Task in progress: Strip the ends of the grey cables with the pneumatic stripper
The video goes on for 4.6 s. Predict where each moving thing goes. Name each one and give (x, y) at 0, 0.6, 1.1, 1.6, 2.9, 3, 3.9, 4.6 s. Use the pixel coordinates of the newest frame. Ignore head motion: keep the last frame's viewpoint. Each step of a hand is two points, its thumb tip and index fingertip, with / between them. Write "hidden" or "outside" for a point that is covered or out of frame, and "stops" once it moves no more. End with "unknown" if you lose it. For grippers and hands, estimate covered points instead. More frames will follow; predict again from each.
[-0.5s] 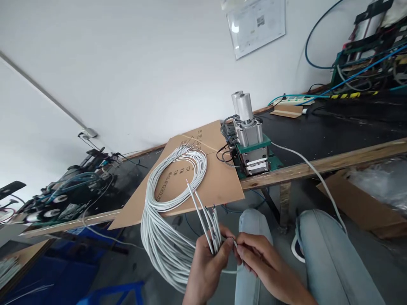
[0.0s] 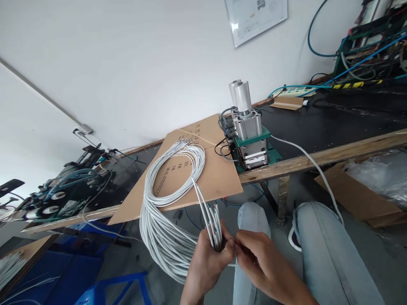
left hand: (233, 243)/(228, 246) (227, 232)/(225, 247) (230, 232)/(225, 247) (232, 235)/(225, 243) (228, 230)/(227, 237) (230, 230)/(227, 239) (232, 231)/(228, 241) (230, 238)/(224, 241)
right hand: (234, 247)/(247, 262) (231, 240)/(237, 262) (230, 240)/(237, 258) (229, 241)/(237, 263) (231, 239)/(238, 259) (231, 238)/(238, 259) (231, 239)/(239, 261) (237, 245)/(232, 252)

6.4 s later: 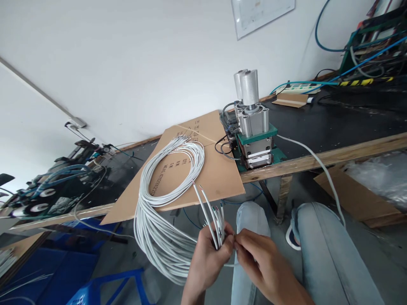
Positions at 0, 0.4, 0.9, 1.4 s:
left hand: (234, 237)/(230, 242) (231, 238)/(231, 246) (231, 242)/(228, 244) (231, 228)/(231, 240)
right hand: (237, 244)/(242, 259) (238, 245)/(239, 259) (240, 248)/(230, 248) (240, 243)/(244, 258)

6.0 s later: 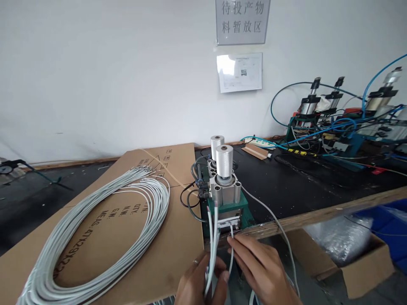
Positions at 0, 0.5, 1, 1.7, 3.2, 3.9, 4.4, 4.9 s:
single grey cable: (231, 252) outside outside outside outside hidden hidden hidden
right hand: (243, 255)/(230, 243) outside outside outside outside/(191, 290) outside outside outside

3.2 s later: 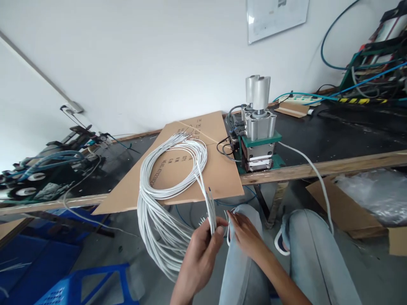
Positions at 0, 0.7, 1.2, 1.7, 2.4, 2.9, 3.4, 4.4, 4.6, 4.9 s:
bunch of grey cables: (211, 216) (233, 214) (217, 208) (223, 205) (223, 205) (213, 205) (213, 208) (216, 208) stops
single grey cable: hidden (242, 213) (247, 211) (250, 228) (244, 233) (232, 230) (233, 230) (238, 232) stops
left hand: (220, 227)/(223, 228) (242, 228)/(242, 248) (227, 212)/(232, 224) (242, 207)/(239, 212) (242, 210)/(240, 220) (234, 205)/(230, 216) (229, 208)/(228, 218) (233, 214)/(230, 216) (234, 213)/(231, 215) (233, 216)/(230, 218)
right hand: (239, 230)/(227, 213) (238, 208)/(235, 214) (251, 203)/(247, 214) (246, 226)/(250, 243) (245, 218)/(242, 231) (236, 216)/(225, 223) (234, 218)/(228, 227) (240, 220)/(238, 230) (241, 220)/(237, 228) (241, 222)/(238, 232)

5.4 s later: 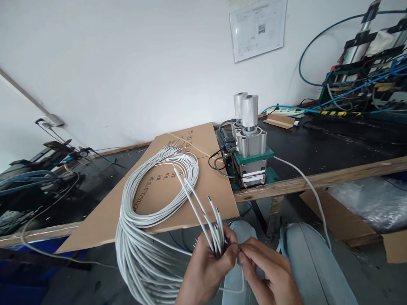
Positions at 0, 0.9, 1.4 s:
bunch of grey cables: (216, 237) (207, 241) (208, 240)
single grey cable: (242, 273) (231, 269) (231, 269)
left hand: (237, 245)/(233, 249) (230, 241)/(227, 251) (229, 241)/(228, 252)
right hand: (242, 254)/(239, 271) (233, 248)/(228, 270) (232, 247)/(229, 270)

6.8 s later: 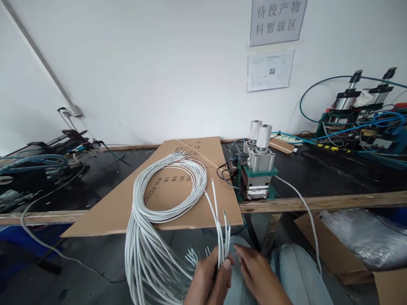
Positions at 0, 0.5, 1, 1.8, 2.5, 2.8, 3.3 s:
bunch of grey cables: (223, 246) (225, 242) (216, 256) (213, 261) (220, 264) (218, 269) (217, 267)
single grey cable: hidden (240, 240) (240, 278) (238, 286) (244, 297) (243, 297) (239, 287)
left hand: (232, 259)/(235, 274) (237, 254)/(238, 269) (237, 257)/(238, 271) (236, 269)/(236, 282) (237, 272)/(233, 286) (230, 268)/(232, 286) (235, 268)/(237, 283)
right hand: (239, 259)/(226, 247) (244, 236)/(239, 245) (241, 272)/(245, 295) (241, 272)/(248, 298) (240, 267)/(247, 292) (239, 266)/(241, 294) (242, 266)/(237, 292)

